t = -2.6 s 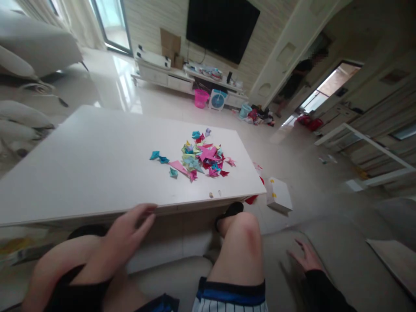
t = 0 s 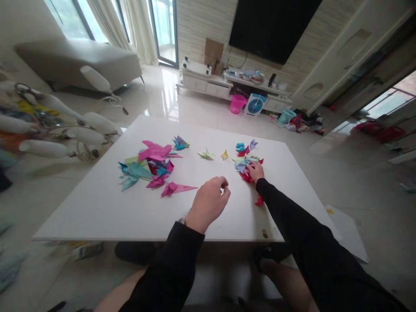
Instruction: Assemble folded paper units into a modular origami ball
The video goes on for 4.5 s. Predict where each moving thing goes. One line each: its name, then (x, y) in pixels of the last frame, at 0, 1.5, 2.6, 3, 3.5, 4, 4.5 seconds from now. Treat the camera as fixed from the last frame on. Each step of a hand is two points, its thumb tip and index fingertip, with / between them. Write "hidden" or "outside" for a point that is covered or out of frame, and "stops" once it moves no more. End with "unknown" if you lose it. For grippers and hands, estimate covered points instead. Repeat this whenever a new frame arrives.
blue folded paper unit: (240, 146) (240, 146) (240, 146) (223, 143) (211, 135) stops
lavender folded paper piece: (253, 144) (253, 144) (253, 144) (236, 141) (199, 143) (194, 145) (194, 145)
long red folded paper piece: hidden (223, 155) (223, 155) (223, 155) (223, 155) (209, 161) (176, 183)
long pink folded paper piece: hidden hidden hidden hidden (208, 152) (207, 154) (174, 173)
left hand: (226, 189)/(229, 190) (227, 192)/(230, 191) (236, 191)/(239, 192) (238, 196)/(241, 197) (228, 183)/(229, 188) (225, 179)/(227, 183) (229, 180)/(231, 184)
right hand: (249, 164)/(249, 161) (177, 194)/(177, 183) (242, 145)/(242, 148) (228, 147)/(227, 147) (183, 148)/(181, 150) (215, 161)/(213, 160) (174, 187)/(173, 185)

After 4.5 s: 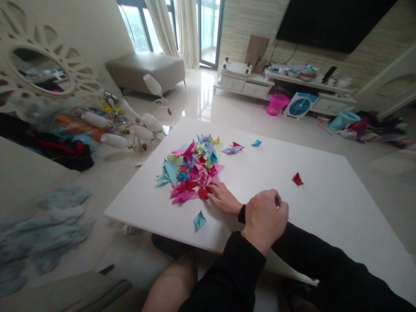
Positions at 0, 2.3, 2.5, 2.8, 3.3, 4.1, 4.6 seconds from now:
red folded paper unit: (203, 193) (203, 193) (203, 193) (203, 193) (203, 193) (204, 195) (234, 204)
teal folded paper unit: (200, 220) (200, 220) (200, 220) (200, 220) (200, 221) (182, 215) (182, 215)
lavender folded paper piece: (233, 150) (232, 150) (232, 150) (223, 149) stops
left hand: (281, 202)/(282, 207) (279, 206)/(284, 210) (278, 204)/(282, 207) (270, 199)/(272, 203) (290, 211)/(291, 213) (290, 215)/(292, 217) (273, 203)/(277, 204)
right hand: (210, 193)/(209, 190) (239, 147)/(238, 148) (235, 142)/(235, 144) (225, 141)/(224, 143) (211, 219)/(207, 211) (200, 198)/(204, 196) (248, 217)/(242, 213)

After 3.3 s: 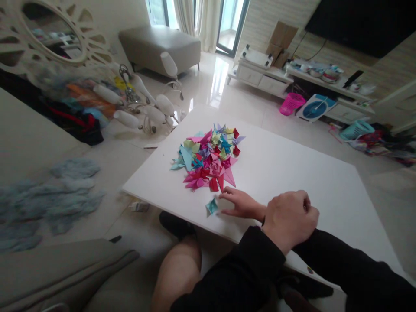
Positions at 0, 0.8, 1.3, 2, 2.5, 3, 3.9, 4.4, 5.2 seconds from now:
red folded paper unit: (213, 185) (215, 184) (250, 198) (335, 233) (320, 233) (298, 227) (282, 223) (285, 207) (277, 222)
teal folded paper unit: (212, 207) (195, 199) stops
left hand: (311, 208)/(311, 210) (311, 212)/(311, 214) (295, 199)/(298, 200) (335, 227)/(323, 222) (322, 231)/(312, 224) (281, 227)/(279, 221) (270, 231)/(266, 225) (270, 227)/(261, 219) (257, 224)/(248, 217)
right hand: (224, 207)/(221, 199) (213, 186)/(217, 185) (262, 209)/(256, 205) (333, 238)/(342, 226) (323, 234)/(319, 232) (303, 233)/(301, 236) (287, 226)/(285, 228) (291, 213)/(287, 213) (285, 225)/(280, 223)

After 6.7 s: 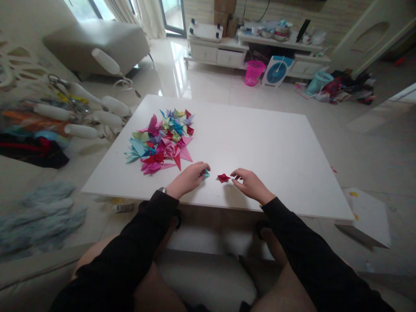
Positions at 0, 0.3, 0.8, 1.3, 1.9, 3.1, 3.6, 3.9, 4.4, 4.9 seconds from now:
teal folded paper unit: (206, 173) (219, 176) (224, 169) (228, 172) stops
left hand: (201, 176)/(210, 174) (211, 179)/(219, 178) (208, 175)/(217, 167) (207, 175)/(215, 169) (195, 173)/(193, 166) (183, 165)/(178, 162) unknown
right hand: (233, 180)/(230, 179) (226, 181)/(220, 170) (230, 172)/(229, 174) (233, 173)/(232, 174) (235, 175)/(232, 175) (246, 180)/(244, 178) (252, 181)/(250, 180) (250, 182)/(248, 182) (246, 183)/(244, 182) (245, 185)/(236, 182)

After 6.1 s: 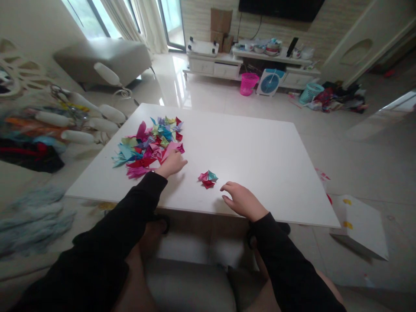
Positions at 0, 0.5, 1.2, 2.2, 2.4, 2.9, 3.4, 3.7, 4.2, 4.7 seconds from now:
right hand: (224, 196)/(220, 192) (223, 196)/(220, 193) (223, 199)/(220, 195) (224, 205)/(220, 200) stops

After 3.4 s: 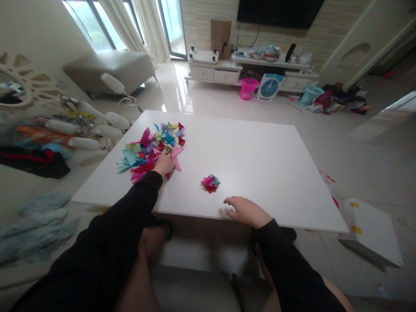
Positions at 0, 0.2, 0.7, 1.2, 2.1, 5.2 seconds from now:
yellow-green folded paper unit: hidden hidden hidden (176, 162) (215, 183) (228, 178)
right hand: (229, 211)/(224, 205) (228, 211)/(224, 205) (227, 212)/(223, 205) (226, 210)/(222, 204) (217, 189)/(217, 181) (230, 177)/(234, 174)

